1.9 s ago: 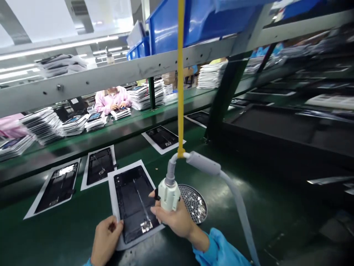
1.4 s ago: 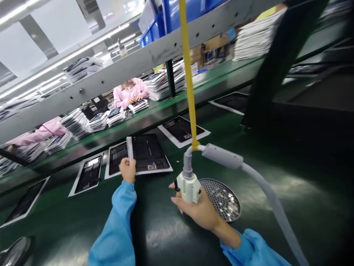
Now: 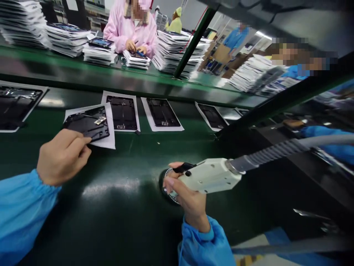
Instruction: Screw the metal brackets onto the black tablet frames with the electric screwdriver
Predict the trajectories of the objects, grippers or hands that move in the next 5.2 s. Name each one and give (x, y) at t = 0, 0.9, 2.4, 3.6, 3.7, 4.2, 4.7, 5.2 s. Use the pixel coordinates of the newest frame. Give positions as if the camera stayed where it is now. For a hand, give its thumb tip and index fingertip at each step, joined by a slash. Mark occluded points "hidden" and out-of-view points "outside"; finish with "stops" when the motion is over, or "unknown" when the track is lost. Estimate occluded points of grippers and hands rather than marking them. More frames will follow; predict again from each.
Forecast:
white electric screwdriver: (209, 177) (236, 165) (215, 157) (228, 163) (227, 164) (225, 165) (179, 162) (161, 170)
black tablet frame on white sheet: (88, 124) (134, 167) (156, 178) (152, 180) (149, 178) (146, 176) (141, 160) (136, 158)
small metal bracket with flex cable: (100, 120) (100, 120) (142, 173) (138, 197) (138, 204) (136, 207) (138, 182) (138, 185)
left hand: (87, 144)/(90, 141) (125, 196)/(125, 194) (144, 175)/(137, 172) (135, 197)/(132, 198) (133, 203)/(131, 204) (132, 213)/(133, 207) (135, 189)/(138, 184) (135, 191)/(138, 186)
right hand: (167, 176)/(171, 165) (190, 166)/(198, 161) (185, 157)/(190, 154) (192, 161)/(200, 164) (191, 162)/(200, 164) (189, 163)/(201, 166) (148, 166)/(152, 162) (137, 174)/(139, 171)

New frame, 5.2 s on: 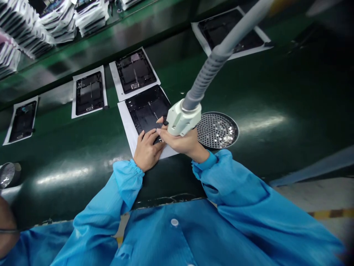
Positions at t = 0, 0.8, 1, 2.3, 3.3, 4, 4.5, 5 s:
white electric screwdriver: (183, 118) (279, 52) (269, 57) (187, 106) (258, 85) (213, 114) (197, 118) (198, 117)
black tablet frame on white sheet: (149, 113) (158, 117) (159, 116) (150, 114) (158, 126) (152, 94) (158, 45) (141, 56)
black tablet frame on white sheet: (135, 72) (135, 72) (135, 72) (135, 72) (135, 72) (135, 72) (97, 80) (90, 85)
small metal bracket with flex cable: (163, 140) (162, 144) (165, 143) hidden (163, 152) (141, 127) hidden hidden
left hand: (163, 146)/(166, 142) (163, 149)/(165, 144) (163, 149)/(165, 145) (164, 146)/(164, 137) (140, 145)/(136, 145) (117, 106)/(111, 107) (106, 100)/(104, 95) (127, 97)/(128, 96)
right hand: (158, 129)/(159, 126) (214, 79)/(224, 74) (209, 80)/(219, 76) (157, 125)/(158, 117) (187, 113)/(195, 105) (181, 127)/(179, 119) (180, 127)/(184, 127) (177, 127)/(184, 127)

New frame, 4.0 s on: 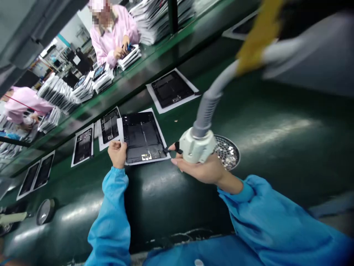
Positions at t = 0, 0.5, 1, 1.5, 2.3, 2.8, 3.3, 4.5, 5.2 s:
white electric screwdriver: (196, 146) (183, 150) (185, 149) (181, 152) (192, 140) (255, 107) (255, 118) (275, 84) (250, 97)
round perforated screw tray: (223, 153) (223, 153) (223, 153) (223, 153) (223, 153) (223, 153) (223, 153) (214, 139) (201, 142)
black tablet frame on white sheet: (143, 137) (139, 108) (133, 110) (120, 119) stops
black tablet frame on white sheet: (110, 126) (108, 126) (105, 129) (100, 130) (100, 143) (148, 157) (154, 157) (153, 152) (153, 152)
left hand: (125, 142)/(120, 143) (117, 137)/(115, 132) (133, 131)/(134, 129) (108, 144)/(111, 139) (101, 159)/(105, 154) (155, 182)/(158, 177) (157, 185)/(164, 183) (222, 160)/(213, 125) (203, 131)/(187, 125)
right hand: (171, 159)/(169, 151) (170, 159)/(174, 159) (168, 159)/(175, 159) (167, 161)/(171, 162) (170, 153)/(169, 145) (198, 130)/(207, 123) (206, 133)/(212, 125) (232, 106)/(243, 99) (216, 114)/(231, 110)

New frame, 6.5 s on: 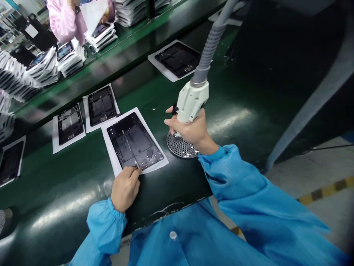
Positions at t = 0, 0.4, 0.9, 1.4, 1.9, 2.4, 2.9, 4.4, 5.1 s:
white electric screwdriver: (191, 102) (190, 104) (199, 99) (204, 98) (191, 112) (160, 138) (159, 142) (164, 132) (157, 143)
black tablet frame on white sheet: (134, 143) (136, 143) (135, 144) (135, 144) (132, 145) (124, 149) (122, 148) (122, 150) (114, 157)
small metal bracket with flex cable: (138, 167) (140, 165) (137, 162) (146, 162) (148, 165) (145, 167) (144, 167) (144, 167) (140, 170)
left hand: (136, 176)/(142, 173) (138, 168)/(141, 165) (139, 164)/(138, 165) (150, 162)/(150, 163) (150, 162)/(149, 163) (148, 161)/(148, 164) (148, 161)/(148, 165) (147, 161)/(145, 164) (133, 162)/(124, 173)
right hand: (164, 120)/(168, 114) (165, 121)/(168, 117) (166, 121)/(170, 114) (169, 123)/(171, 117) (152, 138)/(157, 129) (136, 157)/(138, 146) (137, 158)/(138, 149) (137, 154)/(139, 143) (133, 161)/(133, 151)

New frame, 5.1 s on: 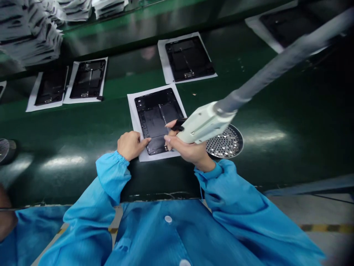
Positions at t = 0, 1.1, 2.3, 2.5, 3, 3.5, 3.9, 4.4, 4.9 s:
white electric screwdriver: (205, 123) (190, 119) (184, 107) (201, 107) (310, 90) (267, 91) (261, 92) (301, 88) (296, 97)
black tablet frame on white sheet: (159, 120) (97, 73) stops
black tablet frame on white sheet: (88, 79) (77, 75) (90, 63) (118, 74) (185, 113) (174, 114) (178, 114) (181, 116) (168, 119)
small metal bracket with flex cable: hidden hidden hidden hidden (167, 142) (164, 142) (164, 137) (165, 131) (161, 147)
left hand: (149, 139)/(137, 146) (68, 103)/(71, 100) (84, 98)/(89, 84) (104, 113)/(116, 101) (167, 149)/(165, 144) (163, 144)/(159, 141) (163, 140)/(159, 142) (163, 130)/(161, 132) (163, 145)/(160, 146)
right hand: (163, 136)/(167, 125) (170, 124)/(169, 118) (169, 118)/(172, 117) (175, 118)/(181, 109) (231, 101)/(244, 94) (215, 103)/(222, 97) (213, 103)/(219, 99) (217, 104)/(233, 100) (202, 116)/(213, 108)

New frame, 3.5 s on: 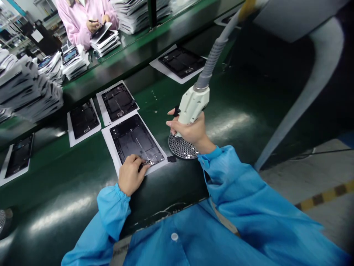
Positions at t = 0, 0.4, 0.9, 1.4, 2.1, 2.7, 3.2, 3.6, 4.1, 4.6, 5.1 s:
white electric screwdriver: (192, 106) (190, 106) (203, 103) (194, 115) (154, 150) (199, 105) (189, 110) (203, 104) (153, 134) (157, 132) (180, 120)
black tablet frame on white sheet: (136, 143) (137, 143) (133, 148) (134, 147) (128, 144) (134, 145) (136, 145) (135, 142) (130, 142) (132, 143) (133, 150)
small metal bracket with flex cable: (148, 162) (146, 157) (142, 154) (147, 167) (148, 165) (149, 163) (148, 165) (149, 161) stops
left hand: (148, 164)/(145, 161) (146, 160)/(144, 163) (141, 152)/(140, 154) (149, 164)/(147, 166) (147, 172)/(150, 168) (148, 169)/(147, 161) (147, 171)/(146, 162) (145, 169)/(146, 161) (148, 167)/(147, 157) (146, 170)/(142, 171) (129, 167)/(123, 176)
right hand: (166, 122)/(169, 116) (166, 122)/(168, 118) (165, 124)/(173, 119) (153, 140)/(159, 131) (133, 165)/(135, 161) (163, 126)/(169, 119) (160, 129)/(165, 123) (157, 131)/(161, 122) (133, 152)/(134, 145) (136, 150)/(137, 143) (147, 141)/(152, 134)

